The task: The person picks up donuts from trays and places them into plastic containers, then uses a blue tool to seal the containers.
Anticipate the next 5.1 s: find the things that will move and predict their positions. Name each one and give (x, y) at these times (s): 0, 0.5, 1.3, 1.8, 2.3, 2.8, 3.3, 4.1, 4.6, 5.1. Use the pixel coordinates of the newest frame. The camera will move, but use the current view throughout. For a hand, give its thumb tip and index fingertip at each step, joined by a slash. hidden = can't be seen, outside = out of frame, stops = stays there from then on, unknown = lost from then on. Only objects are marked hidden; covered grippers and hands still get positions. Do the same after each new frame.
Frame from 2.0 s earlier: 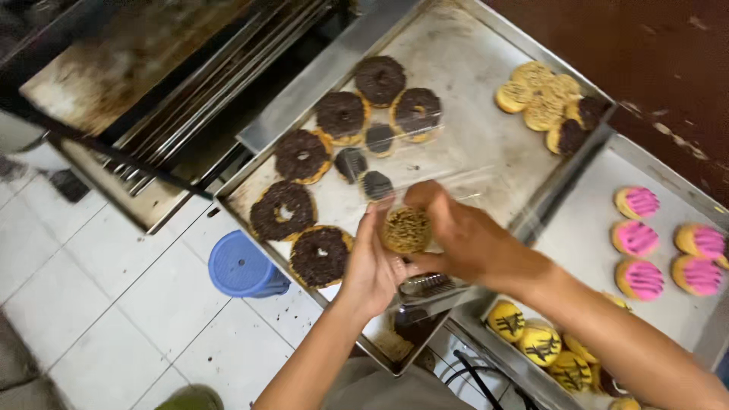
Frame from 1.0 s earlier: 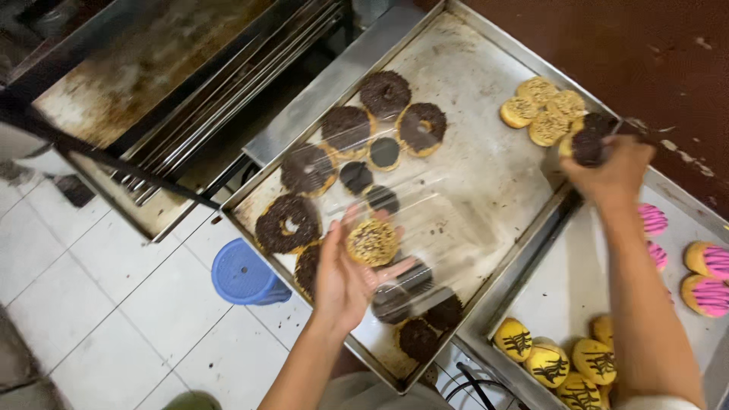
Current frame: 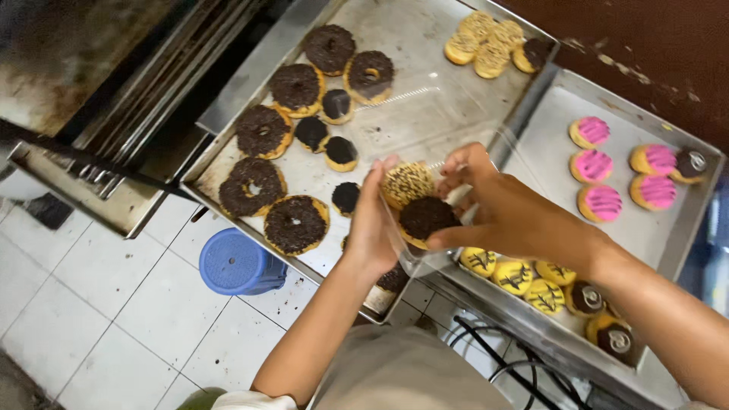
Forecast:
clear plastic clamshell container: (450, 194) (494, 201) (465, 205) (492, 217) (545, 219) (602, 245) (585, 236) (526, 212) (264, 182) (267, 198)
nut-topped mini donut: (407, 184) (449, 187) (431, 201) (455, 208) (494, 207) (549, 226) (541, 220) (480, 204) (219, 213) (228, 228)
chocolate sprinkle mini donut: (428, 220) (475, 233) (456, 244) (478, 253) (543, 262) (594, 286) (579, 275) (513, 254) (259, 239) (252, 256)
pink glazed mini donut: (600, 203) (600, 203) (657, 168) (511, 209) (542, 208) (608, 233) (603, 220) (532, 190) (251, 165) (261, 185)
yellow glazed mini donut: (574, 237) (574, 237) (574, 237) (574, 237) (586, 221) (675, 317) (631, 269) (538, 244) (293, 192) (297, 210)
black crumb mini donut: hidden hidden hidden (380, 217) (380, 217) (380, 217) (380, 217) (380, 217) (380, 217) (406, 165)
left hand: (380, 168)/(401, 162) (427, 171)/(448, 160) (399, 186)/(426, 176) (426, 190)/(421, 199) (482, 185)/(501, 192) (532, 202)/(558, 210) (520, 208)/(541, 197) (453, 194)/(481, 174) (165, 247)/(213, 185) (176, 251)/(219, 196)
right hand: (430, 248)/(444, 185) (473, 243)/(459, 197) (624, 191)/(679, 156) (616, 207)/(644, 152) (586, 234)/(603, 205) (643, 355)/(688, 294) (607, 314)/(650, 262) (537, 230)/(581, 170) (395, 233)/(388, 191) (412, 192)/(419, 142)

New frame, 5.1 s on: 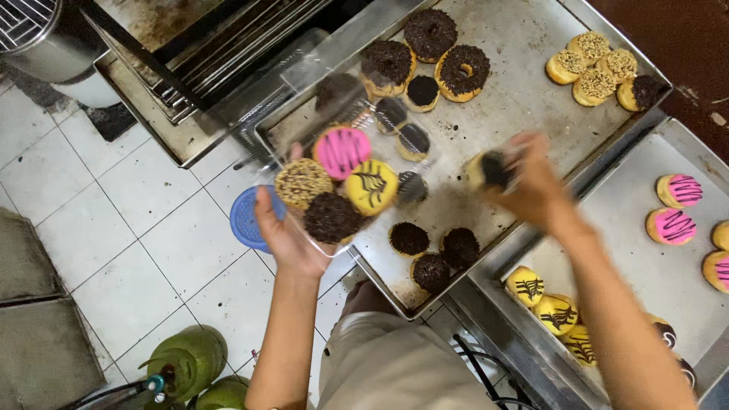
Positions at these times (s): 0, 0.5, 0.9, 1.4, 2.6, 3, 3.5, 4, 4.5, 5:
clear plastic clamshell container: (347, 165) (471, 206) (519, 224) (544, 237) (641, 287) (600, 256) (556, 229) (681, 336) outside outside
nut-topped mini donut: (303, 183) (426, 204) (465, 212) (493, 216) (570, 259) (538, 238) (499, 215) (616, 298) outside outside
chocolate sprinkle mini donut: (331, 218) (439, 249) (468, 259) (494, 263) (575, 315) (544, 287) (510, 264) (611, 352) outside outside
pink glazed mini donut: (343, 151) (476, 192) (521, 210) (547, 215) (640, 262) (603, 236) (555, 206) (683, 309) outside outside
yellow glazed mini donut: (371, 186) (487, 236) (521, 255) (546, 259) (636, 314) (604, 282) (557, 251) (671, 358) outside outside
black crumb mini donut: (490, 171) (524, 177) (576, 208) (603, 215) (712, 268) (670, 234) (612, 197) outside outside outside
yellow glazed mini donut: (605, 319) (605, 319) (605, 319) (596, 314) (709, 320) outside (607, 270) stops
chocolate mini donut with white swirl: (671, 340) (671, 340) (671, 340) (671, 340) (671, 340) (671, 340) (652, 329) outside outside outside
left hand: (257, 191)/(299, 150) (402, 202)/(426, 168) (445, 201)/(476, 178) (471, 205)/(498, 186) (553, 251)/(583, 213) (513, 230)/(554, 202) (480, 215)/(498, 175) (602, 296)/(620, 245) outside outside
right hand: (488, 200)/(512, 152) (531, 224)/(535, 159) (566, 259)/(618, 178) (572, 329)/(618, 304) (690, 356)/outside outside (627, 337)/(680, 329) outside outside outside

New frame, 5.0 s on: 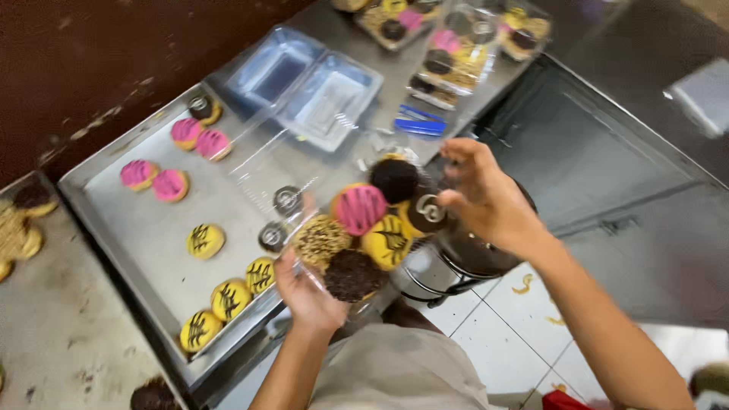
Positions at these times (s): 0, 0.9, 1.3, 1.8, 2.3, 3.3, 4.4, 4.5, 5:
clear plastic clamshell container: (374, 225) (454, 223) (491, 223) (485, 235) (477, 236) (480, 234) (488, 237) stops
nut-topped mini donut: (321, 240) (407, 216) (464, 199) (470, 212) (467, 212) hidden (470, 214) stops
chocolate sprinkle mini donut: (353, 274) (415, 253) (457, 225) (458, 227) (455, 230) hidden (460, 234) stops
pink glazed mini donut: (359, 208) (446, 210) (494, 209) (492, 227) (483, 221) hidden (492, 227) stops
yellow glazed mini donut: (387, 240) (458, 245) (489, 237) (481, 246) (478, 246) (479, 246) stops
black crumb mini donut: (394, 179) (485, 205) (524, 218) (515, 243) hidden hidden (515, 240) stops
chocolate mini donut with white swirl: (428, 211) (499, 238) (521, 246) (504, 262) (499, 263) (501, 261) (508, 259) stops
blue stapler: (419, 122) (419, 122) (419, 122) (419, 122) (419, 122) (419, 122) (472, 281) (471, 279) (478, 291)
left hand: (288, 249)/(315, 208) (373, 189)/(391, 221) (431, 199)/(450, 217) (459, 254)/(453, 255) (458, 256)/(452, 258) (464, 258)/(458, 257) stops
right hand: (439, 202)/(448, 152) (506, 202)/(494, 158) (525, 241)/(533, 223) (505, 250)/(523, 241) (480, 224)/(490, 202) (467, 176)/(473, 161) (487, 269)/(467, 277) (486, 267)/(469, 273) (501, 279)/(474, 282)

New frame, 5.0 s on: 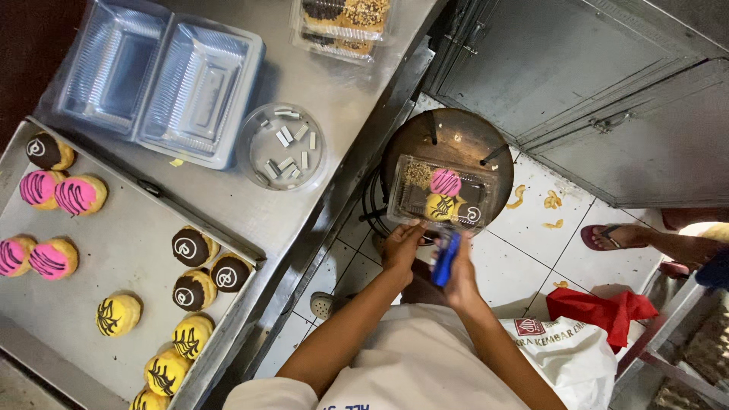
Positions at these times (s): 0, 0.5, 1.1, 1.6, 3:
clear plastic clamshell container: (442, 195) (427, 199) (423, 197) (428, 197) (463, 188)
nut-topped mini donut: (417, 174) (412, 170) (414, 168) (420, 164) (439, 212)
chocolate sprinkle mini donut: (411, 200) (398, 192) (395, 187) (401, 183) (466, 218)
pink glazed mini donut: (445, 182) (435, 188) (432, 189) (437, 187) (448, 186)
yellow glazed mini donut: (441, 207) (420, 209) (414, 207) (417, 204) (473, 192)
black crumb mini donut: (474, 191) (459, 206) (452, 210) (456, 209) (457, 159)
chocolate mini donut with white swirl: (470, 215) (443, 228) (435, 229) (436, 227) (485, 164)
blue stapler: (445, 259) (471, 267) (486, 239) (465, 260) (469, 263)
left hand: (426, 228)/(419, 233) (439, 253)/(423, 242) (429, 246)/(420, 243) (431, 243)/(422, 240) (437, 236)/(430, 233)
right hand: (468, 238)/(441, 245) (486, 243)/(462, 250) (471, 217)/(467, 228) (452, 240)/(448, 250) (482, 242)/(464, 252)

